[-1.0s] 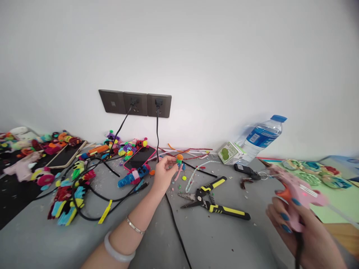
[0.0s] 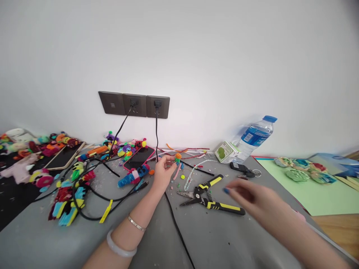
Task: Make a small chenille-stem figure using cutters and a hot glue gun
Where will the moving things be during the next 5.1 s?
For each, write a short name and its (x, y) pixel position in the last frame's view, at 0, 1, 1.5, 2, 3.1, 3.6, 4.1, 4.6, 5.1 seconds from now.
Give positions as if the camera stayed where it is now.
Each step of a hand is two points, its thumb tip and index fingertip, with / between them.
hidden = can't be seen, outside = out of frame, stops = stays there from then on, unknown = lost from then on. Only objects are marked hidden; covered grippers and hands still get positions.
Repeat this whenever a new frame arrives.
green and orange chenille figure: (178, 158) (181, 161) (188, 166) stops
small yellow pom-pom: (183, 177) (213, 176) (195, 157) (193, 160) stops
left hand: (177, 164)/(175, 160) (181, 165)/(178, 163) (186, 171)/(185, 167) (186, 172)/(186, 167) (186, 172)/(185, 168) (185, 171)/(184, 167) (185, 170)/(185, 167) stops

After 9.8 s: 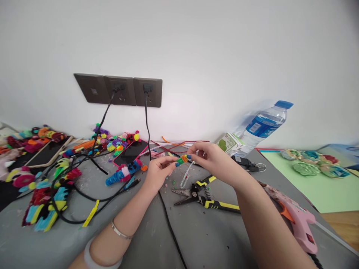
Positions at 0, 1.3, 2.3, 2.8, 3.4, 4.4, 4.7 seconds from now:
green and orange chenille figure: (182, 160) (172, 152) (184, 169) (180, 170) stops
small yellow pom-pom: (186, 157) (173, 146) (185, 167) stops
short pink chenille stem: hidden (174, 163) (202, 149) (188, 163) (188, 164) (181, 159) (181, 159)
left hand: (178, 163)/(179, 160) (173, 157)/(171, 151) (175, 168)/(177, 165) (179, 171)/(182, 171) (183, 171)/(184, 173) (176, 159)/(174, 160) (176, 159)/(175, 162)
right hand: (189, 154)/(189, 159) (183, 162)/(181, 163) (209, 147)/(204, 146) (194, 156)/(191, 159) (189, 154)/(187, 162) (189, 152)/(185, 157) (189, 153)/(185, 158)

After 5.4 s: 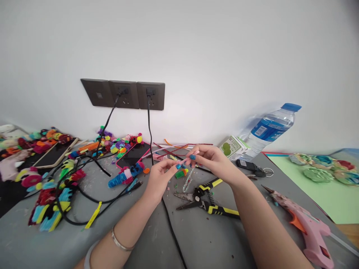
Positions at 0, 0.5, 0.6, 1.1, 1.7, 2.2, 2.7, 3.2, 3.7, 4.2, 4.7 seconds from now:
short pink chenille stem: (185, 161) (190, 171) (190, 175) (186, 164) (187, 170) (182, 170) (187, 167) (185, 161) (178, 163) (184, 161) (189, 168)
left hand: (180, 164)/(180, 165) (190, 177)/(188, 179) (192, 181)/(191, 183) (181, 165)/(181, 168) (181, 174)/(185, 176) (180, 164)/(182, 173) (187, 168)/(184, 175) (181, 164)/(181, 170) (174, 160)/(174, 164) (179, 163)/(179, 165) (187, 173)/(185, 175)
right hand: (190, 155)/(189, 159) (189, 163)/(189, 168) (187, 167)/(189, 173) (191, 160)/(188, 164) (184, 163)/(186, 170) (184, 173)/(184, 170) (191, 163)/(189, 164) (194, 160)/(191, 162) (183, 173)/(183, 174) (193, 161)/(186, 163) (199, 162)/(190, 166)

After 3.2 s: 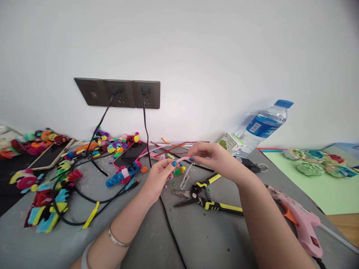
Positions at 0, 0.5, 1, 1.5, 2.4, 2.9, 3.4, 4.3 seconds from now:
short pink chenille stem: (182, 159) (174, 161) (181, 159) (186, 166) (187, 169) (184, 162) (167, 156) (186, 165)
left hand: (178, 161)/(178, 168) (170, 158)/(171, 162) (175, 161)/(176, 163) (184, 170)/(182, 173) (190, 175)/(186, 180) (185, 170)/(182, 174) (163, 154)/(163, 155) (184, 172)/(185, 175)
right hand: (191, 158)/(188, 160) (180, 170)/(180, 172) (189, 158)/(183, 161) (195, 159)/(186, 163) (189, 159)/(183, 165) (190, 156)/(186, 159) (171, 160)/(174, 161) (190, 157)/(187, 161)

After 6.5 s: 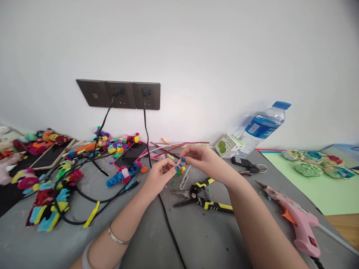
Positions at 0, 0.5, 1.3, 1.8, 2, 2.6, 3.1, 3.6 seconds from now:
green and orange chenille figure: (179, 171) (179, 171) (179, 170) (180, 162) (179, 160) stops
small yellow pom-pom: (183, 169) (183, 169) (183, 169) (184, 159) (181, 156) (181, 156) (183, 156) (178, 152)
short pink chenille stem: (179, 161) (178, 158) (178, 149) (184, 144) (184, 148) (178, 152) (179, 152) (181, 170)
left hand: (179, 166)/(177, 171) (179, 164)/(174, 170) (176, 171)/(179, 168) (174, 168)/(176, 165) (177, 165)/(175, 163) (178, 165)/(176, 163) (179, 165)/(176, 163) (177, 162)/(173, 162)
right hand: (183, 159)/(181, 159) (181, 154)/(176, 154) (181, 154)/(182, 155) (191, 148)/(189, 149) (190, 150)/(189, 152) (186, 158)/(187, 158) (188, 159)/(188, 158) (189, 170)/(186, 169)

